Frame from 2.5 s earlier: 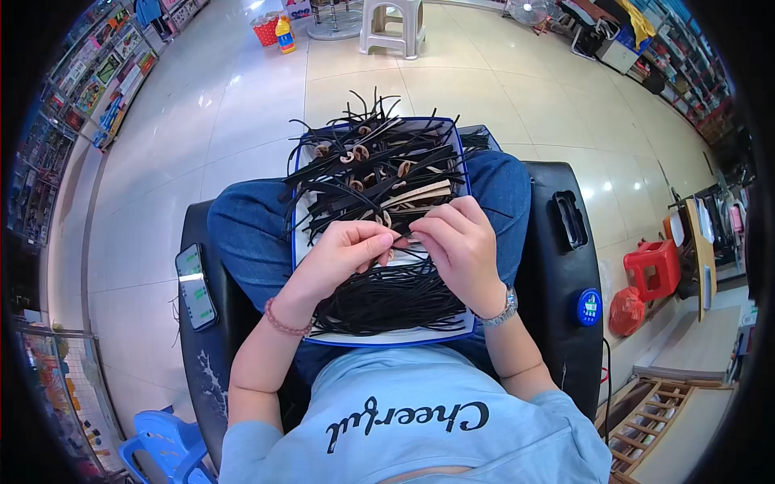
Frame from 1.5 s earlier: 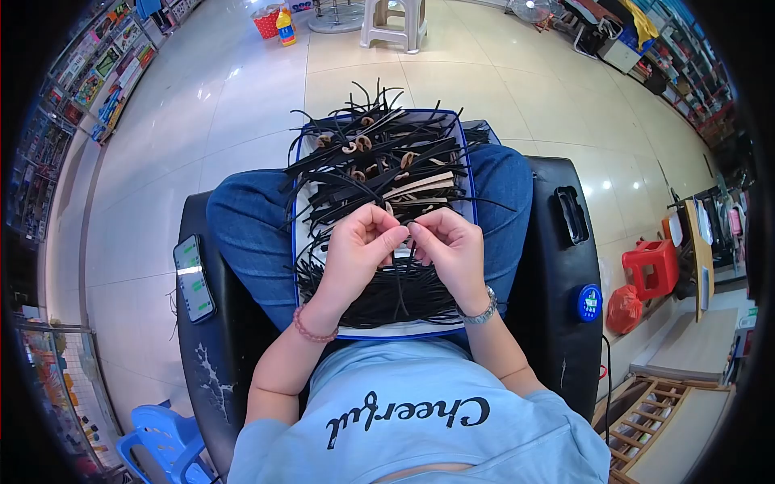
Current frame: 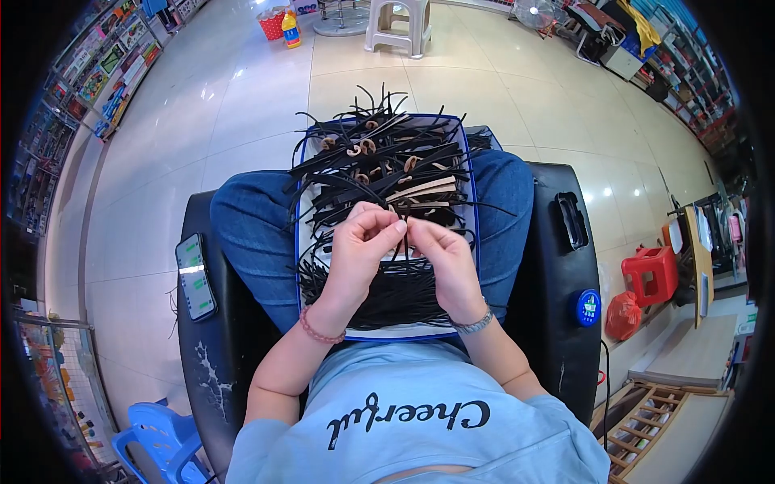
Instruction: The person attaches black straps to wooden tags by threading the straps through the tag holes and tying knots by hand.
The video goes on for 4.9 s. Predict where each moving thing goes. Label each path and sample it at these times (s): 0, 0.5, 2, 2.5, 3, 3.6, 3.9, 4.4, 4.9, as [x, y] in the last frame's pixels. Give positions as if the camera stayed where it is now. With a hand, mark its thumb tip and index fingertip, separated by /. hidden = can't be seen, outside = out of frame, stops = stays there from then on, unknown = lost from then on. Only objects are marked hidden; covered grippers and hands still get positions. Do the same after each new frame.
black strap bundle with tan wooden tags: [367, 146] [367, 146] [362, 139] [424, 168] [429, 214] [438, 228] [444, 240] [444, 250] [425, 225]
left hand: [401, 226]/[401, 227] [383, 204]/[387, 206] [354, 147]/[351, 146] [413, 150]/[410, 157] [418, 199]/[417, 202] [408, 223]/[406, 236] [407, 239]/[405, 251] [380, 240]/[372, 251] [405, 237]/[397, 242]
right hand: [416, 227]/[400, 224] [390, 278]/[374, 285] [441, 235]/[416, 221] [446, 208]/[444, 183] [432, 226]/[434, 199] [454, 236]/[436, 214] [463, 233]/[432, 240] [474, 231]/[437, 247] [425, 245]/[441, 223]

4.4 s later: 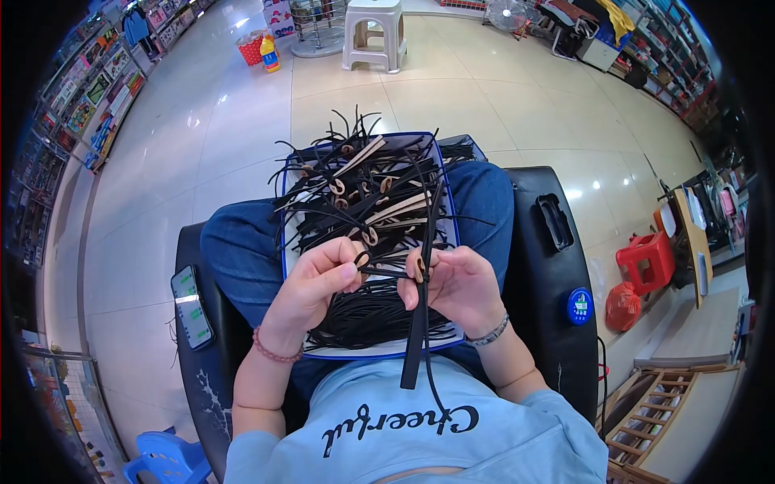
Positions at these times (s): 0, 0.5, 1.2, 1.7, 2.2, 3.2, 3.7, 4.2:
black strap bundle with tan wooden tags: [418, 269] [399, 246] [403, 254] [400, 257] [389, 272] [396, 269] [407, 271] [388, 293]
left hand: [354, 265]/[349, 276] [381, 260]/[373, 265] [390, 257]/[397, 266] [385, 262]/[392, 263] [382, 261]/[381, 256] [403, 281]/[397, 250] [365, 264]/[373, 239] [375, 244]/[385, 256]
right hand: [446, 248]/[411, 267] [401, 264]/[415, 242] [407, 260]/[412, 249] [404, 264]/[400, 249] [396, 276]/[386, 270] [398, 278]/[392, 265] [406, 276]/[399, 268] [390, 303]/[388, 298]

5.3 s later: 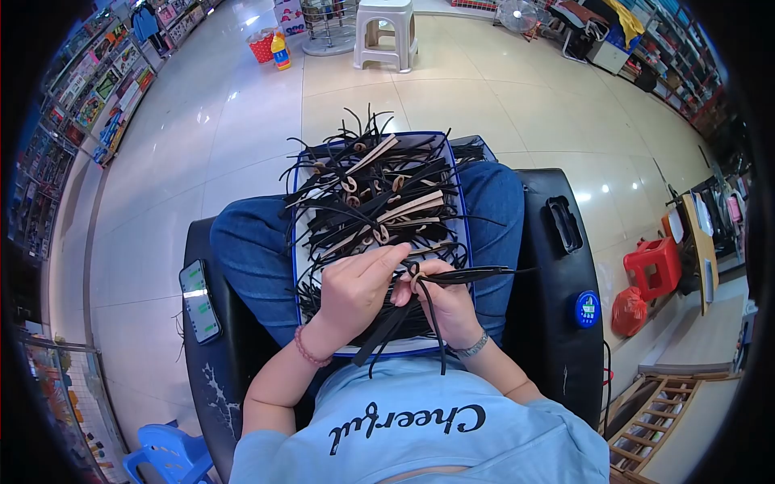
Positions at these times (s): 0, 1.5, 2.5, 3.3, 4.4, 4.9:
black strap bundle with tan wooden tags: [415, 277] [409, 274] [407, 270] [409, 262] [410, 275] [401, 280]
left hand: [386, 265]/[405, 247] [392, 272]/[413, 252] [399, 267]/[401, 256] [397, 267]/[392, 265] [384, 271]/[391, 261] [387, 277]/[398, 270]
right hand: [417, 287]/[405, 277] [411, 280]/[405, 273] [406, 276]/[410, 247] [415, 264]/[407, 262] [415, 265]/[407, 272] [400, 282]/[398, 285]

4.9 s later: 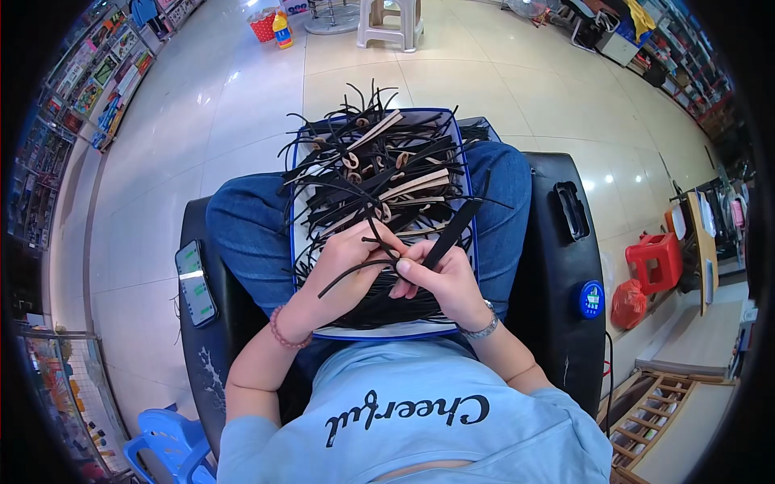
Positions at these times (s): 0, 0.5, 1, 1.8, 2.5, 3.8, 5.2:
black strap bundle with tan wooden tags: [403, 261] [399, 273] [385, 303] [388, 279] [377, 278] [359, 297] [357, 307]
left hand: [389, 258]/[400, 251] [382, 244]/[386, 242] [402, 257]/[409, 250] [197, 319]/[172, 279] [201, 321]/[172, 276] stops
right hand: [402, 264]/[400, 266] [395, 275]/[402, 261] [376, 311]/[351, 287] [380, 282]/[366, 241] [370, 281]/[359, 239] [350, 304]/[335, 266] [349, 312]/[334, 277]

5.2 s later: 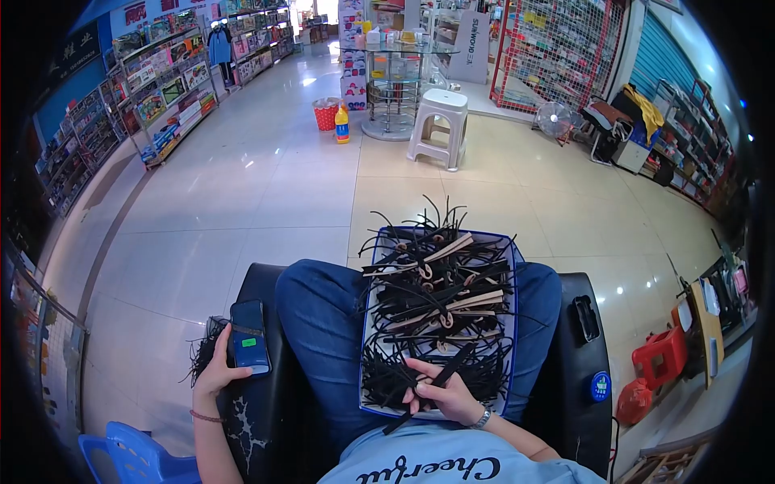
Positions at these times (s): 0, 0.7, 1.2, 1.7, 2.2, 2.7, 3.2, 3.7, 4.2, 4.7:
black strap bundle with tan wooden tags: [424, 385] [419, 387] [420, 386] [420, 385] [421, 385] [421, 384] [421, 385] [422, 385] [425, 386] [452, 338]
right hand: [419, 388]/[405, 360] [414, 392]/[399, 367] [414, 389]/[400, 363] [415, 388]/[400, 362] [418, 388]/[402, 362] [417, 388]/[402, 362] [418, 388]/[402, 362] [418, 388]/[402, 363] [419, 388]/[404, 363] [450, 344]/[442, 309]

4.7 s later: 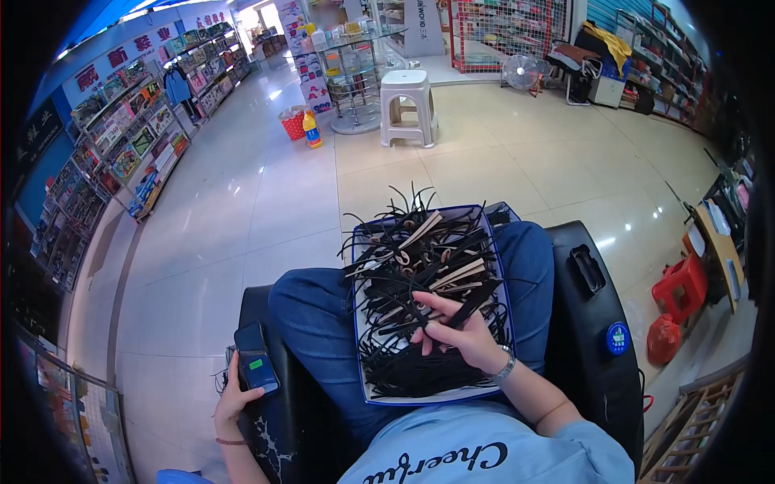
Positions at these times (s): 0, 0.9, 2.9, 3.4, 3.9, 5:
black strap bundle with tan wooden tags: [432, 323] [423, 298] hidden [417, 337] [452, 333] [460, 336]
left hand: [264, 395]/[237, 351] [263, 396]/[239, 351] [253, 379]/[238, 352] [232, 363]/[218, 345] [429, 339]/[450, 327] [449, 350]/[452, 341]
right hand: [430, 330]/[417, 295] [415, 304]/[394, 265] unknown

